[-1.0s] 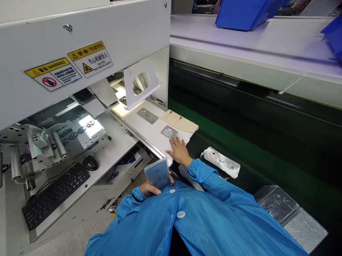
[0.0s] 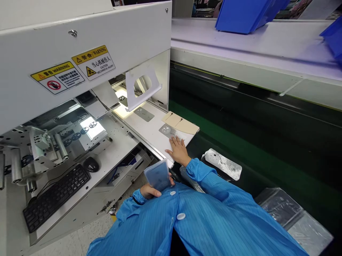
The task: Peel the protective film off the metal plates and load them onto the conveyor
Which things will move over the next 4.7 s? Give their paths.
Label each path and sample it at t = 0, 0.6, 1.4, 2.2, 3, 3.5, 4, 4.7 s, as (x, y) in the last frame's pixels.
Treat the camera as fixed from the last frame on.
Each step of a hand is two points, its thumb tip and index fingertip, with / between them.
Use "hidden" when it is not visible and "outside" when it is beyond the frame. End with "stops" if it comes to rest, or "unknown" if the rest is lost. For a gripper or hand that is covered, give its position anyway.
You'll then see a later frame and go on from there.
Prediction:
stack of film-covered metal plates: (162, 174) (168, 171) (190, 179) (199, 183) (199, 185) (203, 180) (205, 183) (202, 185)
metal plate: (169, 132) (177, 135) stops
clear protective film: hidden hidden hidden (228, 180) (238, 201) (237, 185) (238, 184) (242, 195)
right hand: (166, 148)/(169, 140) (173, 157)/(173, 158) (210, 164)/(204, 165) (217, 173)/(220, 174) (211, 173)/(216, 178) (219, 167)/(215, 165) (217, 171)/(220, 171) (223, 174)/(223, 175)

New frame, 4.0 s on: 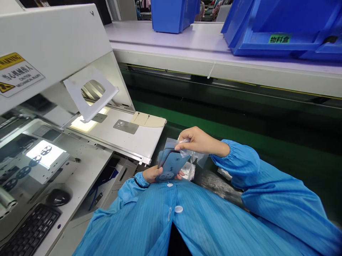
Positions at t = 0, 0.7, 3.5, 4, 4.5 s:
stack of film-covered metal plates: (172, 163) (171, 166) hidden (217, 182) (217, 182)
clear protective film: (190, 152) (192, 159) hidden (256, 228) (256, 228)

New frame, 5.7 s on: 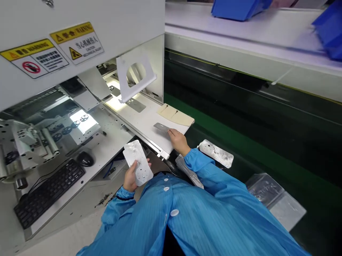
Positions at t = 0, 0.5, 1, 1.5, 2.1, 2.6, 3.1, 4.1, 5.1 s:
stack of film-covered metal plates: (138, 162) (138, 160) (138, 158) (138, 158) (164, 159) (191, 167) (205, 169) (200, 170) (193, 165)
metal plate: (163, 129) (161, 123) (160, 122) (160, 121) (162, 118) stops
left hand: (138, 159)/(146, 158) (137, 158)/(146, 157) (137, 156)/(145, 154) (138, 157)/(146, 155) (168, 163)/(170, 160) (197, 171)/(197, 163) (200, 161)/(198, 155) (185, 173)/(182, 169) (183, 175)/(180, 171)
right hand: (172, 136)/(167, 133) (158, 137)/(161, 128) unknown

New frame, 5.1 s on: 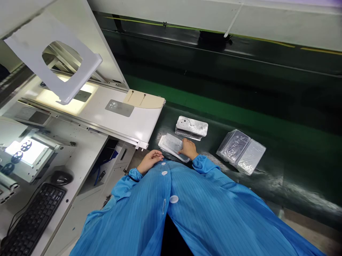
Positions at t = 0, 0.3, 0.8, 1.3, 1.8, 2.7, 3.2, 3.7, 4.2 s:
stack of film-covered metal plates: (173, 144) (174, 145) (160, 153) (143, 149) (146, 157) (139, 161) (117, 166) (115, 164) (112, 165)
metal plate: (192, 126) (192, 126) (192, 126) (190, 125) (192, 125) (165, 118) (144, 119) (137, 116) (133, 113)
left hand: (164, 157)/(161, 154) (156, 151)/(157, 147) (168, 171)/(174, 162) (156, 167)/(161, 147) (154, 172)/(161, 154) (149, 173)/(157, 156) (133, 177)/(142, 156) (130, 176)/(141, 156) (129, 176)/(138, 156)
right hand: (178, 150)/(182, 144) (183, 146)/(184, 146) (160, 152)/(164, 155) (190, 122)/(188, 119) (194, 133)/(190, 127) (174, 117)/(173, 118) (142, 132)/(140, 126) (130, 132)/(133, 121) (126, 129)/(130, 118)

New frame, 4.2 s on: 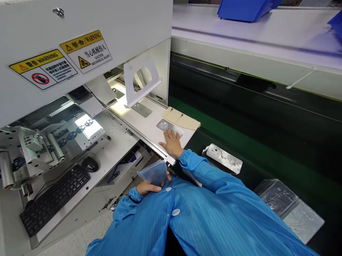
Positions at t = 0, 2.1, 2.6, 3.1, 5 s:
stack of film-covered metal plates: (154, 174) (147, 212) (169, 189) (176, 177) (266, 212)
metal plate: (169, 129) (158, 121) stops
clear protective film: hidden (146, 196) (172, 170) (222, 162) hidden
right hand: (159, 140)/(164, 132) (160, 180)/(149, 187) (181, 176)/(180, 179) (205, 159)/(204, 148) unknown

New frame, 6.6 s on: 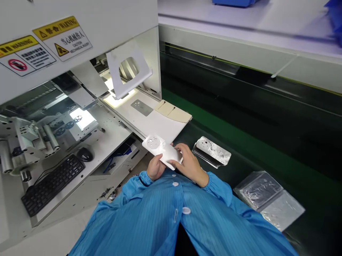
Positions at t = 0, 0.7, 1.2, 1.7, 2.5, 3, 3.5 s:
stack of film-covered metal plates: (162, 151) (155, 156) (148, 157) (146, 157) (145, 157) (146, 154) (166, 148)
metal plate: (165, 150) (162, 148) (163, 129) (162, 123) (161, 121) stops
left hand: (165, 153)/(171, 145) (154, 153)/(158, 149) (147, 154)/(153, 149) (146, 155)/(151, 150) (145, 154)/(150, 149) (147, 152)/(150, 147) (169, 157)/(167, 144)
right hand: (169, 161)/(174, 149) (174, 141)/(175, 145) (167, 134)/(167, 128) (155, 138)/(160, 129) (153, 134)/(158, 126) (154, 145)/(155, 139) (177, 161)/(176, 151)

